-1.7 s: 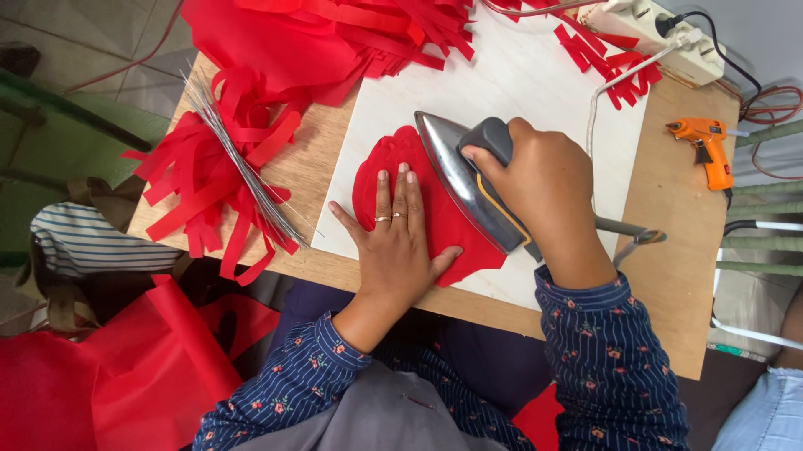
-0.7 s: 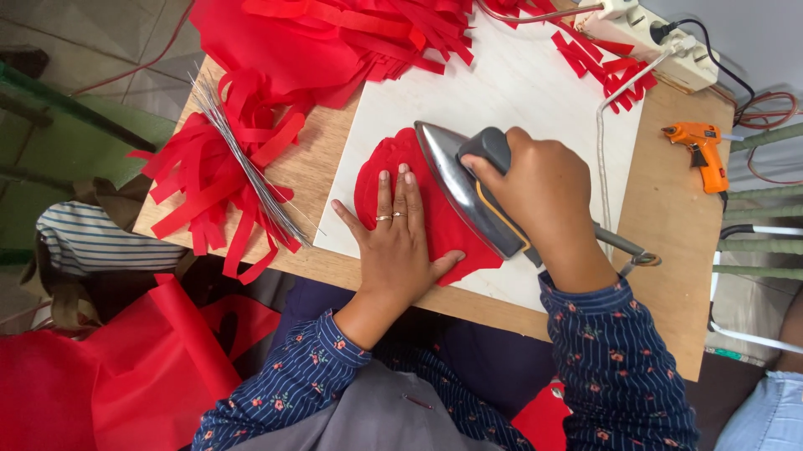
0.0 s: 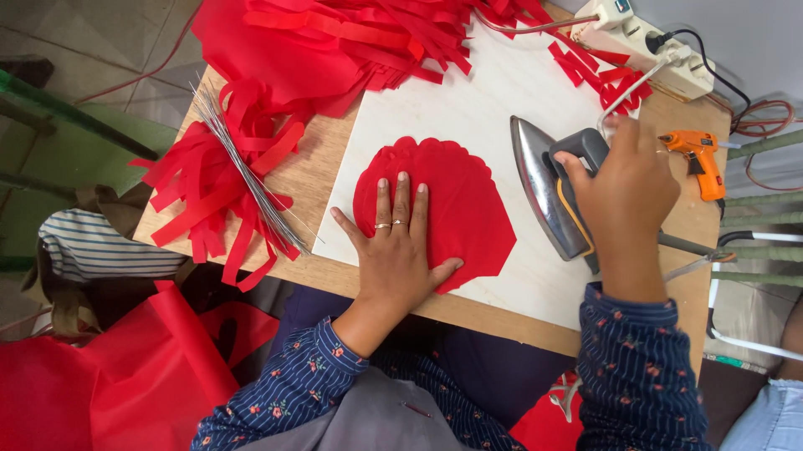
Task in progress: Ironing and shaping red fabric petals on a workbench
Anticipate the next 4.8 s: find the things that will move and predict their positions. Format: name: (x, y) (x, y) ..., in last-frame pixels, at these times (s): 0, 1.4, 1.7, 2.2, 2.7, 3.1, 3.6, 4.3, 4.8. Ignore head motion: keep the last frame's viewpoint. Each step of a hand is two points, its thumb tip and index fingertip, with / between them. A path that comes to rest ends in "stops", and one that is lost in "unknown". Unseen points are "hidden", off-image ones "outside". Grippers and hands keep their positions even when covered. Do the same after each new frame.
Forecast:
grey electric iron: (567, 188) (579, 197) (579, 197) (573, 193) (569, 189) (529, 218) (498, 232) (484, 226) (476, 230)
left hand: (463, 260)/(425, 184) (454, 260)/(423, 186) (448, 258)/(422, 186) (463, 259)/(423, 182) (464, 258)/(418, 180) (463, 260)/(408, 182) (447, 264)/(410, 191) (429, 270)/(393, 197) (430, 271)/(389, 195)
right hand: (560, 150)/(608, 131) (437, 243)/(461, 179) (436, 249)/(456, 186) (573, 191)/(619, 131) (572, 169)/(600, 132) (534, 197)/(562, 196) (499, 217)/(524, 209) (482, 205)/(512, 194) (477, 217)/(507, 212)

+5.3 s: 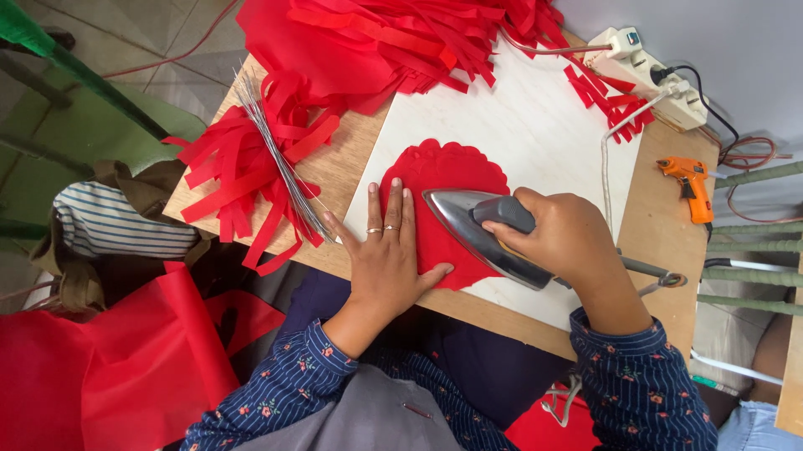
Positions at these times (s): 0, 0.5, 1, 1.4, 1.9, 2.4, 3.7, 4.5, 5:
grey electric iron: (494, 233) (488, 230) (477, 232) (470, 235) (471, 242) (468, 241) (469, 256) (515, 255) (482, 230)
left hand: (449, 269)/(408, 192) (449, 269)/(398, 190) (438, 268)/(386, 189) (435, 272)/(381, 194) (433, 165)/(449, 174) (446, 175)/(459, 176) (449, 174)/(457, 168) stops
right hand: (495, 225)/(523, 220) (488, 222)/(513, 209) (477, 228)/(502, 212) (473, 231)/(496, 215) (472, 235)/(495, 216) (470, 245)/(491, 220) (465, 276)/(486, 247) (517, 258)/(555, 253) (483, 226)/(507, 208)

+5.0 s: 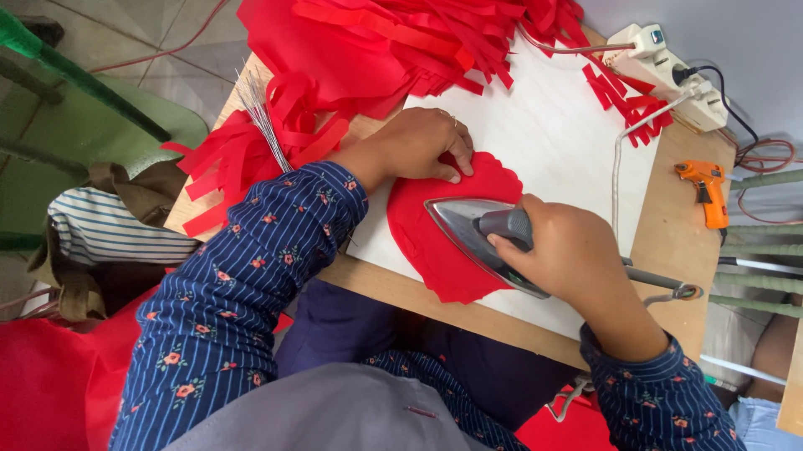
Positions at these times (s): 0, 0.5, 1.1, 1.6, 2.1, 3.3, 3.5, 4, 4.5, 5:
grey electric iron: (497, 241) (482, 240) (472, 235) (487, 282) (596, 290) (480, 227) (474, 202) (486, 211) (503, 211) (541, 219)
left hand: (457, 178)/(471, 172) (457, 179)/(473, 172) (456, 180)/(473, 173) (454, 181)/(471, 175) (418, 194)/(438, 197) (431, 299)/(435, 270) stops
right hand: (498, 237)/(522, 216) (471, 239)/(500, 212) (463, 242)/(485, 209) (471, 308)/(492, 277) (591, 280)/(633, 281) (471, 208)/(510, 187) (462, 180)/(507, 162) (476, 184)/(522, 172) (489, 183)/(539, 172) (529, 186)/(580, 174)

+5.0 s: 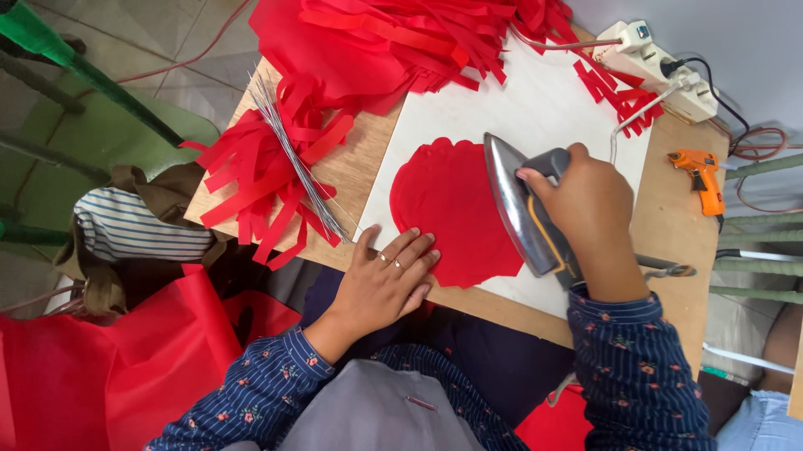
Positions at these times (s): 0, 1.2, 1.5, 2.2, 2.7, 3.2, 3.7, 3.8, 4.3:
grey electric iron: (537, 207) (454, 219) (467, 236) (459, 225) (467, 199) (488, 185) (549, 215) (571, 215) (618, 215)
left hand: (429, 283)/(433, 254) (419, 285)/(423, 258) (420, 285)/(421, 259) (416, 287)/(436, 262) (411, 289)/(435, 259) (410, 290)/(435, 260) (418, 284)/(435, 259) (435, 272)/(438, 253) (468, 246)/(472, 199)
right hand: (524, 175)/(572, 163) (442, 206)/(477, 184) (457, 222)/(489, 200) (464, 216)/(463, 176) (466, 175)/(479, 144) (486, 155)/(503, 125) (548, 185)/(569, 157) (573, 182)/(591, 160) (563, 214)/(570, 194)

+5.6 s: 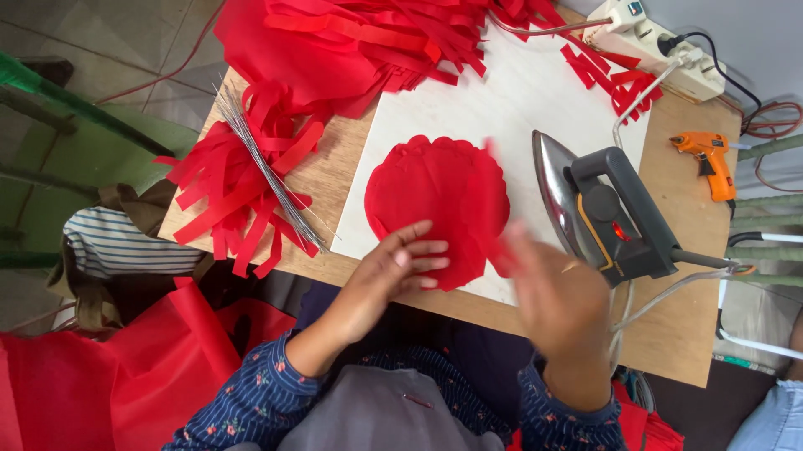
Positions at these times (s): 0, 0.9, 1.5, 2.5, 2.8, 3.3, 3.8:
grey electric iron: (602, 213) (602, 213) (602, 213) (553, 205) (465, 219) (480, 201) (494, 191)
red scalloped fabric petal: (487, 210) (480, 209) (444, 217) (431, 216) stops
left hand: (402, 254)/(427, 226) (421, 203)/(421, 135) (384, 206)/(386, 168) (382, 227)/(384, 204) (387, 226)/(389, 211) (386, 222)/(393, 207) (384, 220)/(397, 203)
right hand: (500, 253)/(503, 229) (473, 285)/(469, 283) (479, 266)/(470, 268) (567, 177)/(580, 145) (466, 198)/(466, 161) (478, 171)/(483, 132) (494, 159)/(500, 123)

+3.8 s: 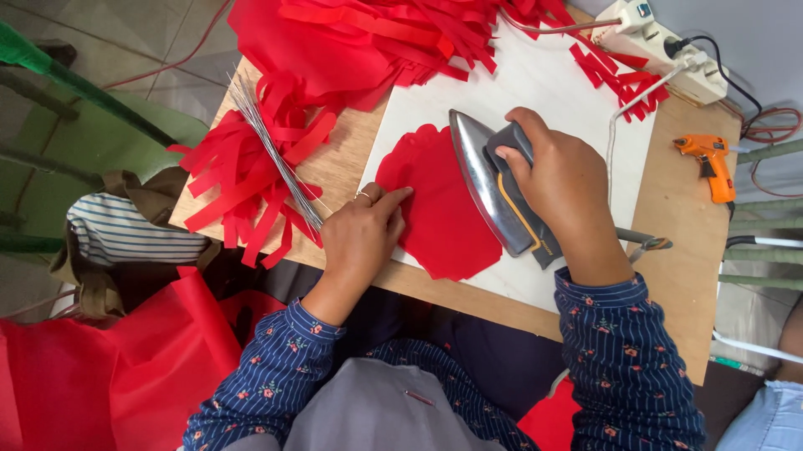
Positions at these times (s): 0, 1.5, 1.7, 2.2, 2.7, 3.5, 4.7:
grey electric iron: (504, 185) (598, 196) (604, 193) (579, 198) (588, 194) (621, 206) (581, 199)
red scalloped fabric petal: (440, 204) (452, 206) (451, 205) (433, 204) (430, 208) (509, 234) (450, 195)
left hand: (395, 212)/(407, 195) (400, 208)/(400, 188) (397, 199)/(397, 194) (382, 185)/(391, 161) (382, 200)/(389, 179) (444, 209)/(454, 191) (422, 145)/(413, 134)
right hand: (506, 153)/(513, 118) (596, 157)/(616, 130) (606, 156)/(626, 128) (584, 160)/(601, 130) (593, 157)/(616, 123) (540, 245)/(561, 188) (589, 161)/(617, 152)

